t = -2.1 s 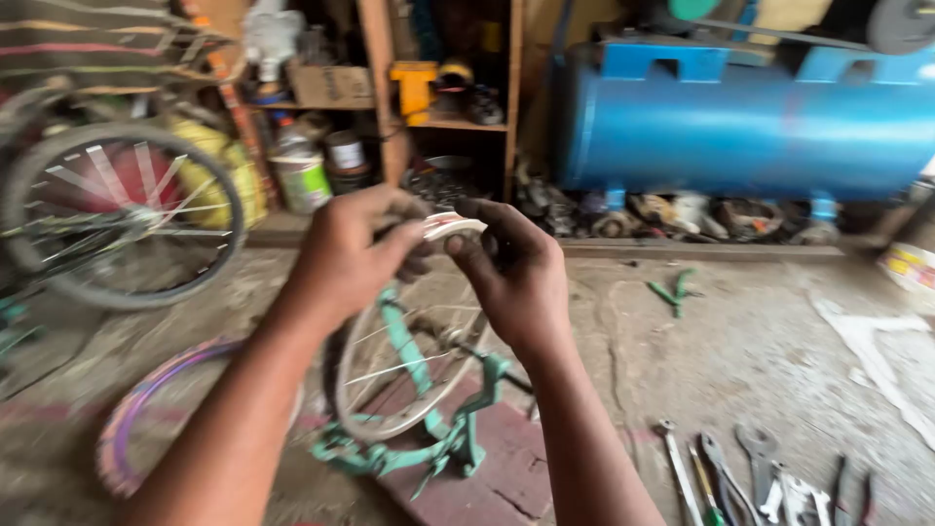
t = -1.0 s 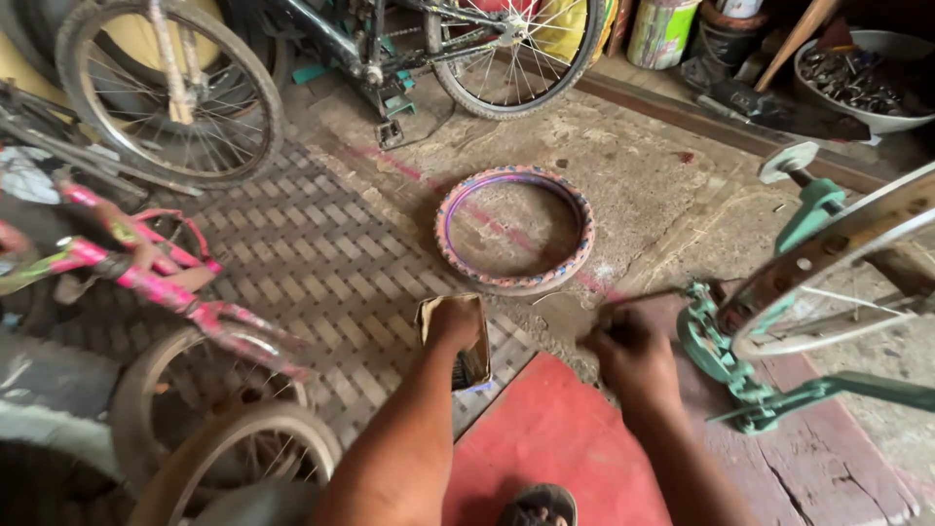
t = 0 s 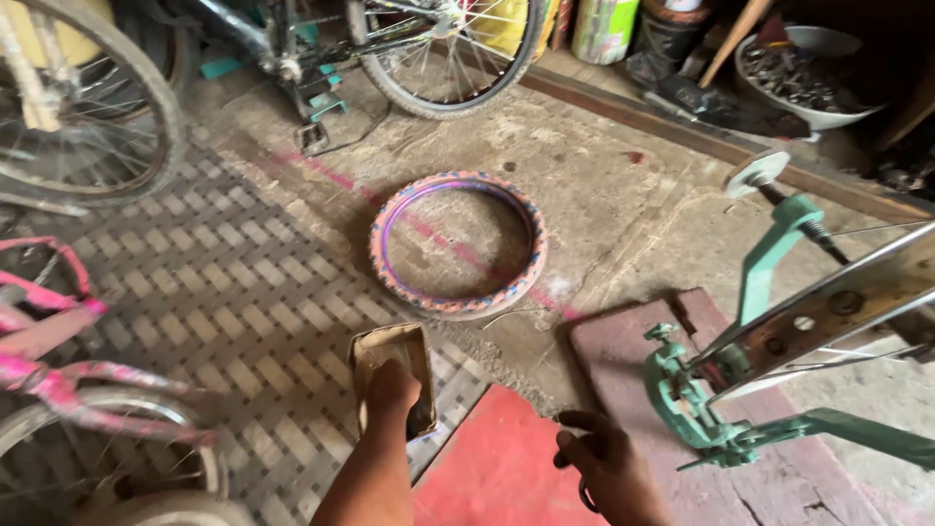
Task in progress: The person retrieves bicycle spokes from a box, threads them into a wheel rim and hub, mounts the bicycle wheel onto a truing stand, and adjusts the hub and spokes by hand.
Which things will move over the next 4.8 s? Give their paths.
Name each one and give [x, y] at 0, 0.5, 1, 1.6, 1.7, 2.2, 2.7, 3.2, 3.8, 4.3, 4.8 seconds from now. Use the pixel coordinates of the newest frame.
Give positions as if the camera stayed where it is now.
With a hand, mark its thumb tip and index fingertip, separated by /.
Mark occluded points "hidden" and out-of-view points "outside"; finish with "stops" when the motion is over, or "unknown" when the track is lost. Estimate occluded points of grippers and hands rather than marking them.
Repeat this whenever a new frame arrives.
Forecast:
thin metal spoke: hidden [396, 346] [397, 356] [381, 341] [381, 339] [399, 337] [404, 274] outside outside outside outside
ring-shaped metal spoke key: [590, 495] [601, 490] [609, 507] [618, 507] [616, 506] hidden hidden hidden outside outside outside
left hand: [408, 379]/[401, 374] [406, 353]/[408, 356] [401, 371]/[394, 370] [380, 360]/[379, 357] [382, 360]/[383, 361] [398, 358]/[398, 359] [420, 292]/[418, 300] [888, 282]/outside outside outside outside
right hand: [566, 434]/[568, 415] [576, 443]/[575, 435] [586, 459]/[586, 450] [598, 460]/[597, 454] [595, 461]/[593, 453] [594, 466]/[596, 456] [551, 455]/[555, 438] outside outside unknown

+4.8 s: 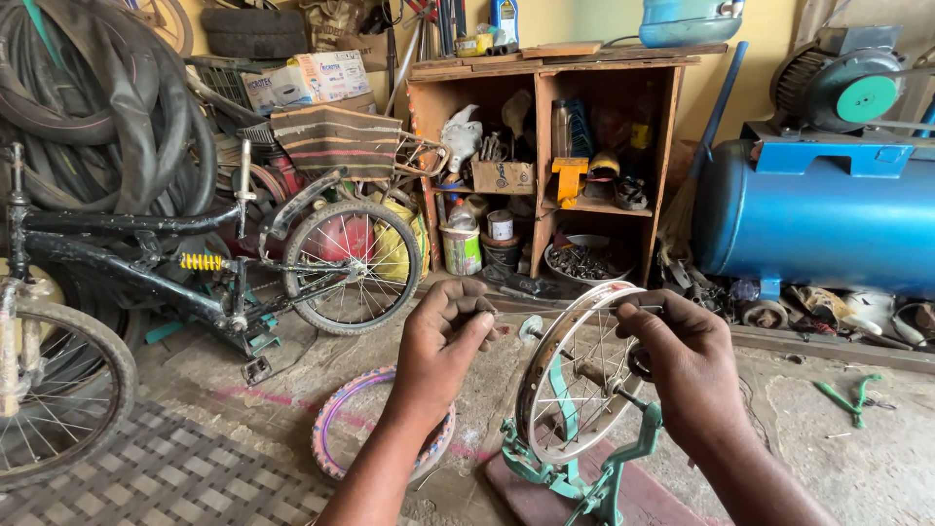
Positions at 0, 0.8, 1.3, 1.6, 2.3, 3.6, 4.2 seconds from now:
thin metal spoke: [567, 311] [566, 314] [591, 315] [584, 306] [394, 400] [477, 356] hidden
blue and black plastic packet: outside outside outside outside outside [363, 506] [430, 374]
left hand: [488, 318]/[484, 293] [492, 322]/[490, 297] [510, 325]/[507, 304] [487, 312]/[490, 330] [337, 501]/[326, 493] [353, 502]/[349, 499] [417, 366]/[409, 363]
right hand: [628, 312]/[618, 324] [625, 314]/[615, 328] [628, 312]/[619, 316] [619, 309]/[621, 327] [401, 394]/[407, 394] [493, 324]/[476, 346] [483, 364]/[481, 376]

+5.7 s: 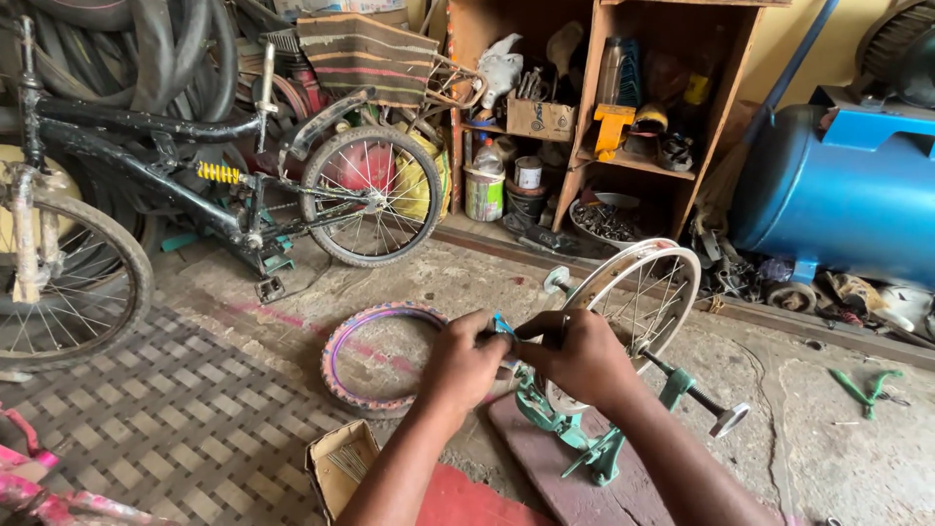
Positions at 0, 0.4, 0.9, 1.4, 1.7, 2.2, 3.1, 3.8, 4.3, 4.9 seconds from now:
blue and black plastic packet: [500, 330] [512, 334] [528, 331] [533, 335] [512, 324] [506, 348] [479, 309] [476, 326] [456, 326] [378, 411]
left hand: [506, 338]/[508, 340] [510, 347]/[506, 349] [523, 354]/[514, 343] [514, 345]/[514, 305] [512, 347]/[513, 336] [513, 341]/[522, 352] [468, 303]/[488, 302] [446, 314]/[514, 308] [420, 319]/[496, 306] [370, 388]/[384, 396]
right hand: [523, 351]/[523, 336] [530, 338]/[536, 325] [546, 331]/[548, 326] [558, 331]/[550, 324] [546, 324]/[537, 328] [542, 347]/[539, 347] [532, 333]/[518, 328] [508, 353]/[506, 348] [482, 353]/[488, 350] [447, 348]/[457, 355]

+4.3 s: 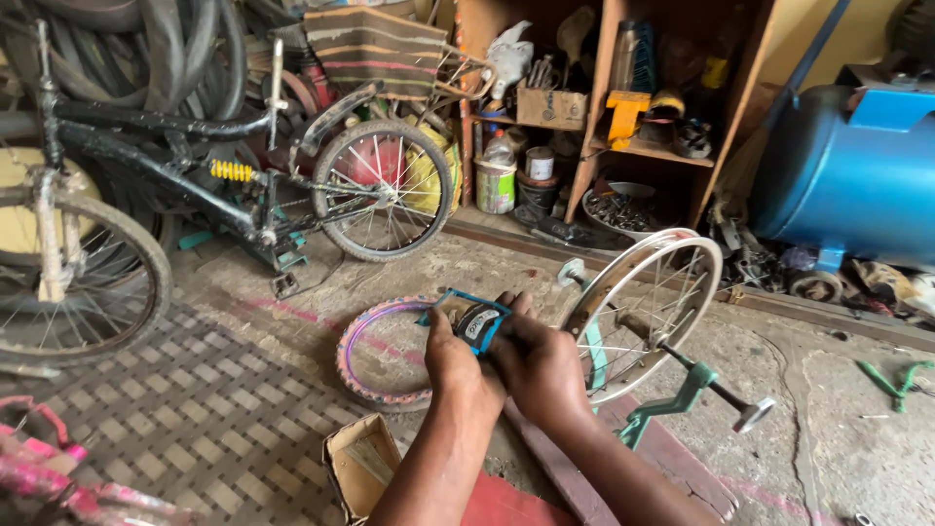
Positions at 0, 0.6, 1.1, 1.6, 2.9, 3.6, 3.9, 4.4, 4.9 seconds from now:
thin metal spoke: hidden hidden hidden [616, 288] [733, 328] [730, 328] stops
blue and black plastic packet: [467, 319] [399, 404] [360, 471] stops
ring-shaped metal spoke key: hidden hidden [497, 379] [660, 322] [773, 377] [768, 376] stops
left hand: [431, 313]/[507, 299] [383, 383]/[397, 390] [427, 361]/[455, 378] [567, 293]/[555, 294] [600, 313]/[574, 280] [580, 349]/[556, 318] [578, 348]/[554, 319] [595, 315]/[572, 294] [593, 326]/[567, 314]
right hand: [495, 346]/[500, 343] [459, 341]/[469, 349] [474, 328]/[476, 347] [677, 274]/[671, 281] [788, 333]/[779, 330] [787, 333]/[776, 329] [787, 331]/[778, 329] [786, 331]/[776, 329] [778, 333]/[769, 331]

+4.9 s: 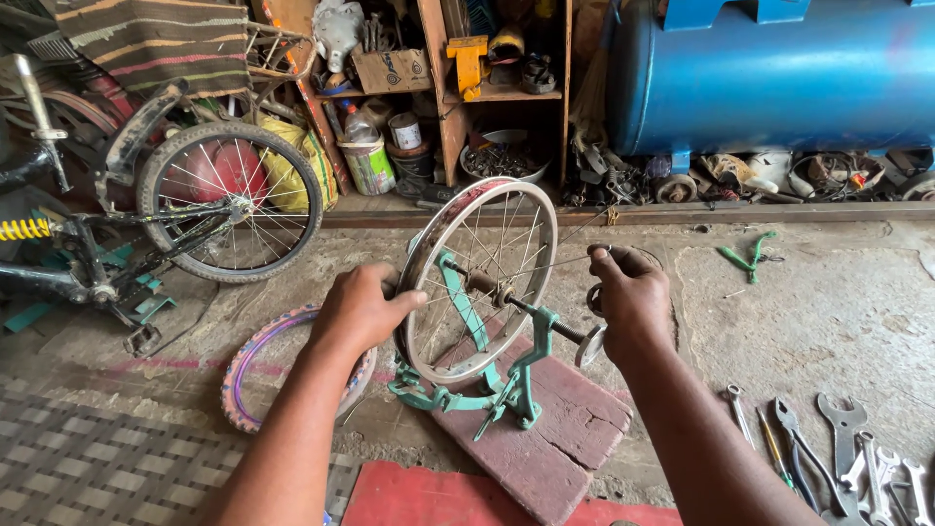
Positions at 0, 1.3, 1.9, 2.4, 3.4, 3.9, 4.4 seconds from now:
thin metal spoke: [555, 264] [549, 274] [517, 257] [523, 265] [542, 303] [509, 286] [480, 280]
left hand: [424, 299]/[399, 292] [432, 252]/[421, 236] [485, 264]/[483, 256] [506, 254]/[500, 238] [428, 277]/[418, 267] [399, 245]/[404, 251] [448, 297]/[443, 289]
right hand: [597, 254]/[593, 253] [585, 262]/[585, 258] [560, 267]/[544, 263] [549, 283]/[553, 275] [574, 308]/[582, 314] [535, 290]/[540, 294] [511, 294]/[518, 300]

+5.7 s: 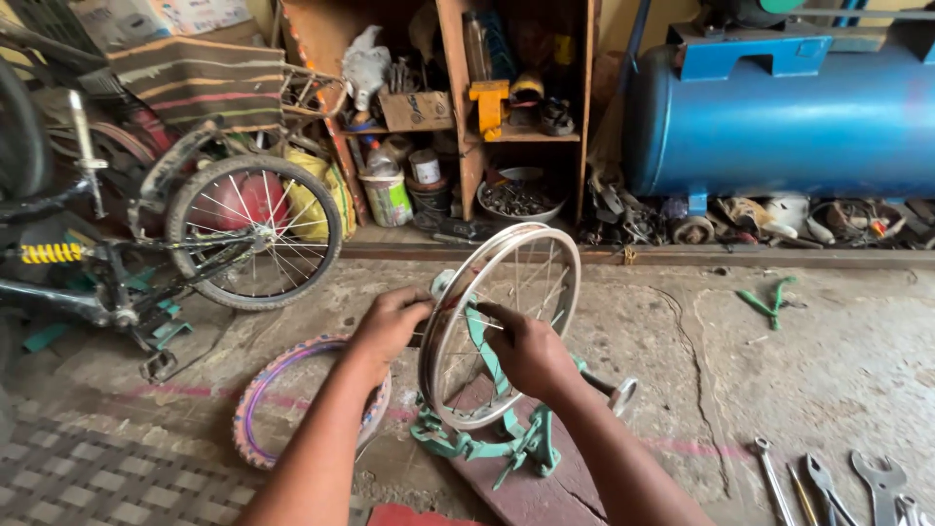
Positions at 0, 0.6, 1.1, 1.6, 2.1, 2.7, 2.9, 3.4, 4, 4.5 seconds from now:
thin metal spoke: [475, 320] [487, 314] [483, 310] [484, 314] [486, 315] [473, 331] [467, 322] [493, 312] [502, 301] [517, 306]
left hand: [430, 308]/[438, 308] [469, 321]/[468, 280] [467, 275]/[471, 295] [463, 280]/[474, 299] [474, 270]/[481, 294] [470, 263]/[471, 284] [454, 259]/[458, 259] [478, 320]/[455, 299] [514, 307]/[506, 315] [518, 311]/[506, 302]
right hand: [488, 332]/[484, 307] [521, 297]/[508, 299] [486, 324]/[498, 321] [492, 314]/[500, 300] [494, 313]/[512, 313] [486, 330]/[499, 333] [468, 339]/[483, 336] [513, 297]/[515, 306] [512, 309]/[512, 306] [560, 303]/[550, 304]

